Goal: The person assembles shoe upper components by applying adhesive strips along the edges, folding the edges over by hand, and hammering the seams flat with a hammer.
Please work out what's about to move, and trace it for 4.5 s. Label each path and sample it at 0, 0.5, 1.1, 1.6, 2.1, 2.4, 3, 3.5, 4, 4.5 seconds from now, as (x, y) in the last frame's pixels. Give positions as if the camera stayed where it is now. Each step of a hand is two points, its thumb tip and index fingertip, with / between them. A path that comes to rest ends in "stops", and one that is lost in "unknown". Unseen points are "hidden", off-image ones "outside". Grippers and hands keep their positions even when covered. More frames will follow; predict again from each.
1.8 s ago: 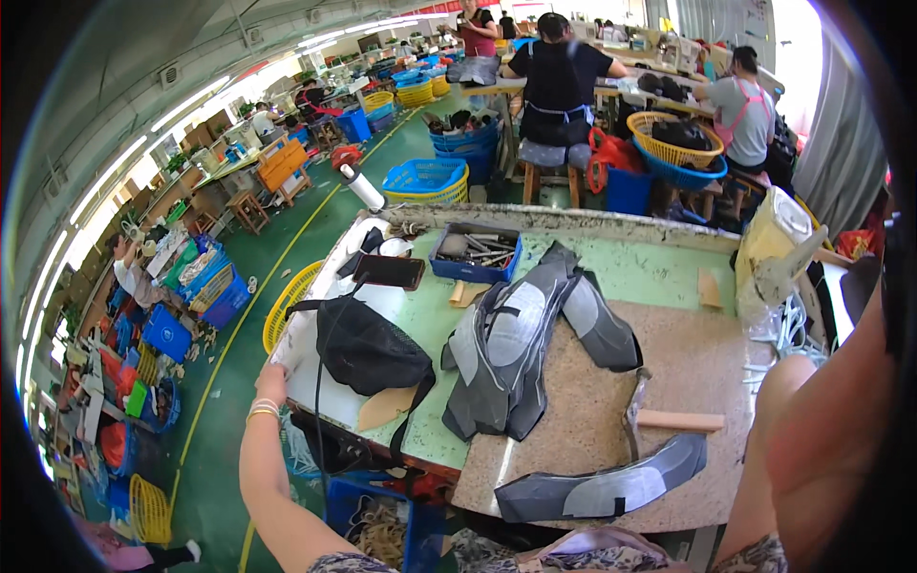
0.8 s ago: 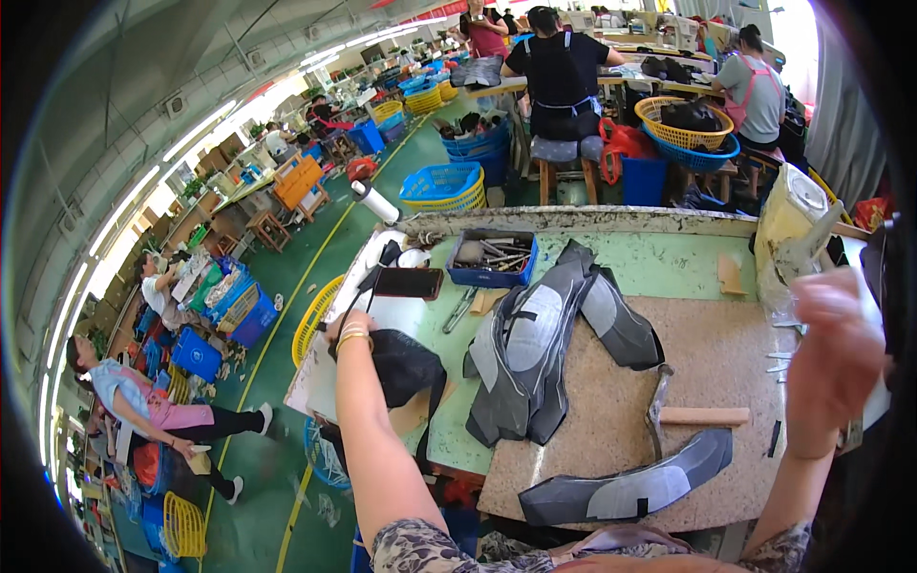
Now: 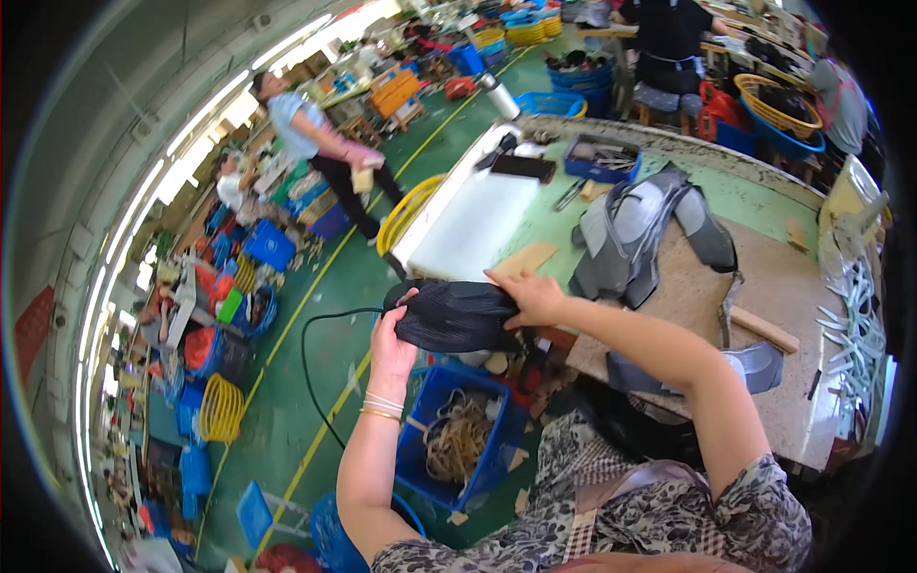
black waist bag: (456, 315) (457, 534) hidden hidden hidden hidden hidden hidden hidden hidden
left hand: (399, 309)/(406, 289) (406, 504)/(419, 506) outside outside (492, 559)/(489, 561) (505, 535)/(508, 530) (558, 490)/(559, 501) (589, 497)/(573, 508) (477, 545)/(458, 547) (584, 518)/(603, 493)
right hand: (511, 331)/(488, 270) (502, 518)/(493, 512) outside outside (714, 528)/(703, 530) (732, 513)/(720, 521) (643, 468)/(638, 447) (610, 487)/(603, 483) (603, 501)/(603, 494) (604, 502)/(605, 497)

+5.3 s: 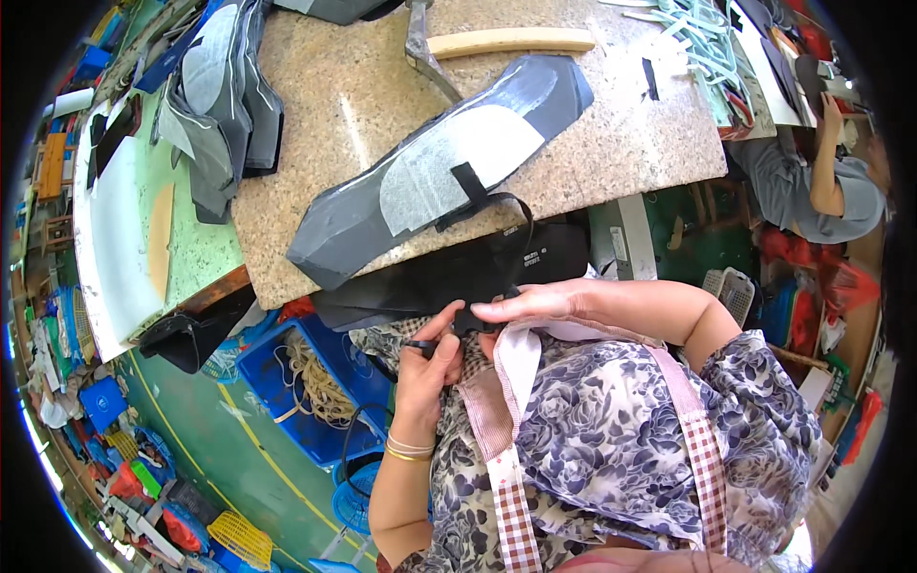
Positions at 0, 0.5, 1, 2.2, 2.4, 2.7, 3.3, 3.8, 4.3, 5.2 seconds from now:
hammer with wooden handle: (484, 40) (484, 40) (484, 40) (484, 40) (484, 40) (484, 40) (454, 51) (565, 26) (590, 71) (630, 174)
grey shoe upper with black lining: (441, 168) (441, 168) (441, 168) (441, 168) (441, 168) (441, 168) (441, 168) (441, 168) (439, 175) (436, 189)
left hand: (455, 335)/(455, 306) (480, 350)/(466, 320) (464, 331)/(463, 315) (467, 337)/(457, 318) (465, 337)/(450, 301) (452, 367)/(459, 337) (379, 155)/(375, 129) (473, 126)/(473, 94) (503, 118)/(511, 94) (399, 166)/(382, 159)
right hand: (470, 309)/(481, 355) (517, 311)/(510, 253) (497, 335)/(485, 319) (489, 319)/(484, 312) (487, 327)/(478, 320) (552, 323)/(516, 293) (422, 62)/(411, 49) outside (543, 112)/(531, 88) (556, 159)/(560, 140)

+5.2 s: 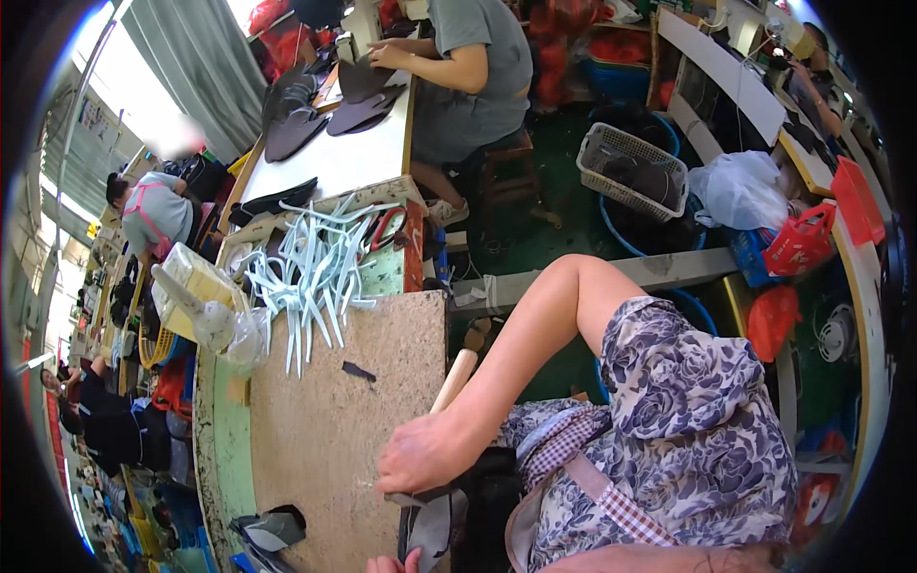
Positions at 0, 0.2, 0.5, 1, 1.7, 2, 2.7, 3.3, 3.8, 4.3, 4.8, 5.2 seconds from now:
hammer with wooden handle: (434, 423) (429, 432) (428, 413) (436, 424) (467, 413) (462, 406) (467, 444) (475, 453) (475, 463) (469, 499) (474, 516) (465, 511)
grey shoe upper with black lining: (430, 536) (434, 539) (422, 529) (442, 557) (416, 530) (419, 523) (448, 527) (451, 530) (445, 539) (450, 553) (448, 537) (443, 549)
left hand: (407, 553)/(398, 562) (405, 565)/(394, 561) (403, 546)/(386, 537) outside (417, 492)/(405, 477) (416, 498)/(410, 477) (437, 510)/(422, 495) (442, 529)/(426, 519) (446, 549)/(427, 536) (449, 562)/(437, 557) (454, 572)/(440, 565) (456, 572)/(444, 568)
right hand: (415, 486)/(402, 479) (417, 492)/(393, 488) (415, 474)/(377, 470) (416, 480)/(375, 472) (442, 462)/(403, 462) (441, 456)/(399, 456) (435, 471)/(397, 468) (457, 475)/(417, 478) (462, 488)/(415, 498) (435, 528)/(397, 528) (450, 547)/(413, 546) (438, 555)/(415, 560)

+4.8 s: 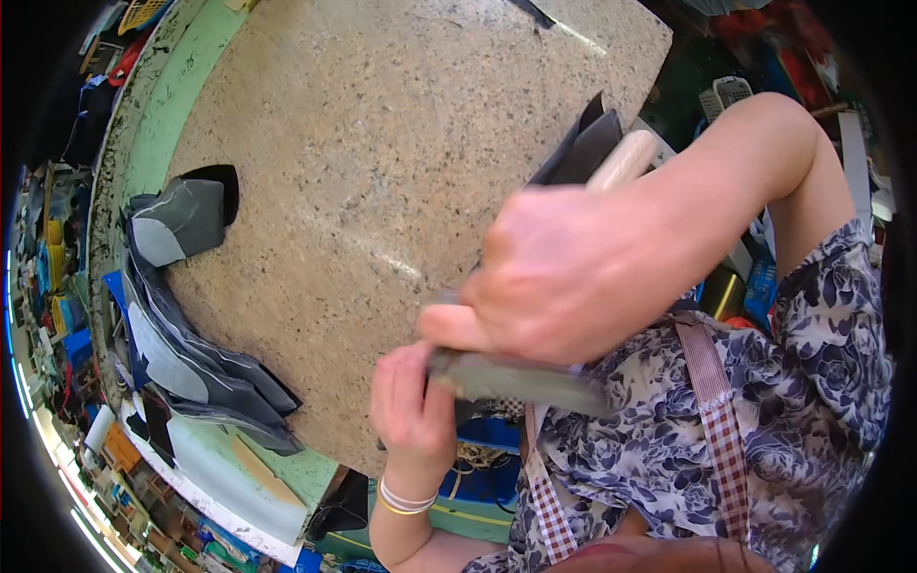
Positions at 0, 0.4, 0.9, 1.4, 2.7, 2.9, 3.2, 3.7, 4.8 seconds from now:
hammer with wooden handle: (527, 294) (529, 273) (545, 284) (546, 297) (294, 55) stops
grey shoe upper with black lining: (494, 308) (474, 331) (516, 228) (500, 244) (546, 317) (546, 317) (546, 317) (546, 317) (510, 298)
light blue adhesive strip: hidden hidden hidden hidden hidden outside hidden (336, 338) (491, 267)
left hand: (442, 366)/(439, 348) (445, 367)/(439, 355) (452, 369)/(446, 351) (463, 368)/(436, 359) outside/(219, 1) outside outside (255, 354)/(291, 299) (441, 383)/(448, 337)
right hand: (517, 329)/(466, 302) (490, 335)/(443, 330) (518, 328)/(470, 310) (489, 368)/(448, 345) unknown

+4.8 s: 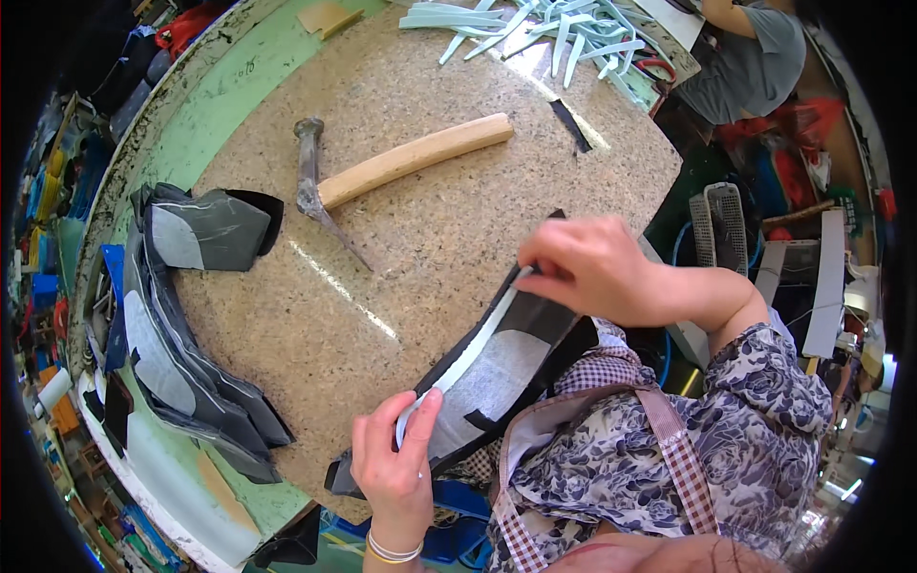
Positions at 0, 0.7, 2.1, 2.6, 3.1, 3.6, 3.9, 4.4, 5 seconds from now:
grey shoe upper with black lining: (480, 375) (469, 396) (451, 390) (459, 387) (455, 397) (447, 384) (447, 383) (457, 380) (449, 374)
light blue adhesive strip: (470, 354) (446, 394) (488, 319) hidden hidden hidden hidden hidden hidden
left hand: (420, 427)/(434, 395) (370, 468)/(358, 456) (456, 418)/(440, 420) (483, 410)/(481, 376) (520, 380)/(518, 388) (420, 462)/(415, 439) (373, 473)/(281, 438) (356, 469)/(364, 444) (469, 442)/(468, 425)
right hand: (526, 283)/(540, 255) (498, 424)/(464, 417) (502, 399)/(476, 381) (556, 328)/(530, 315) (571, 226)/(545, 208) (489, 462)/(426, 422) (446, 426)/(404, 415) (476, 447)/(416, 435) (507, 398)/(449, 394)

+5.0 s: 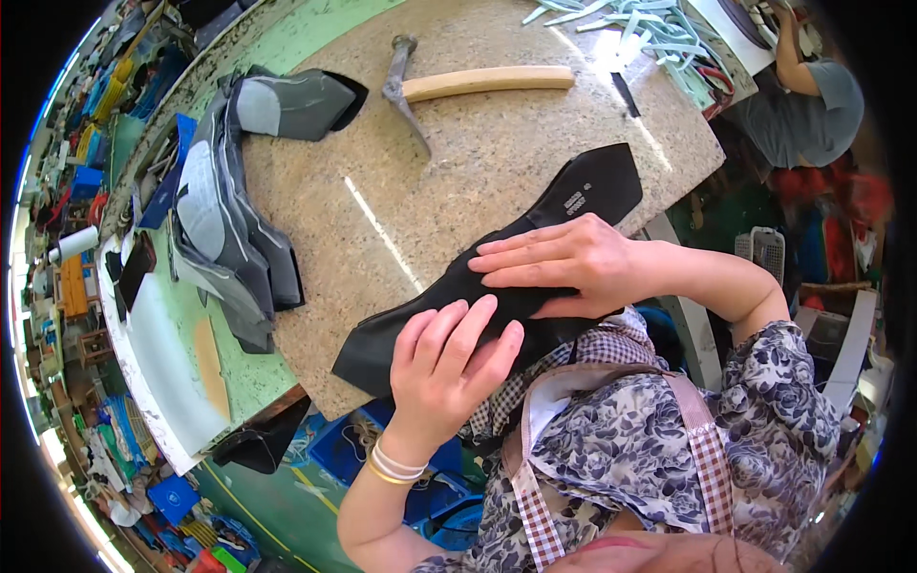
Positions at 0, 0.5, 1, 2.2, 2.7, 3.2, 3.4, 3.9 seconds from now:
hammer with wooden handle: (463, 82) (463, 82) (463, 82) (463, 82) (463, 82) (463, 82) (463, 82) (478, 68)
grey shoe upper with black lining: (487, 284) (485, 289) (483, 303) (516, 343) hidden hidden hidden hidden
grey shoe upper with black lining: hidden hidden hidden hidden (255, 262) (180, 378) (389, 336) (456, 291)
stack of grey shoe uppers: (222, 208) (222, 208) (222, 208) (222, 208) (234, 170) (272, 153) (263, 153) (263, 153)
left hand: (489, 352)/(498, 318) (524, 426)/(506, 414) (484, 350)/(489, 311) (255, 322)/(257, 291) (232, 272)/(225, 256) (156, 366)/(145, 331) (403, 297)/(400, 277) (477, 238)/(476, 208)
right hand: (540, 314)/(488, 279) (538, 306)/(490, 284) (560, 315)/(522, 293) (574, 374)/(558, 371) (231, 225)/(226, 158) (229, 170)/(218, 146) (465, 290)/(411, 257) (427, 107)/(386, 76)

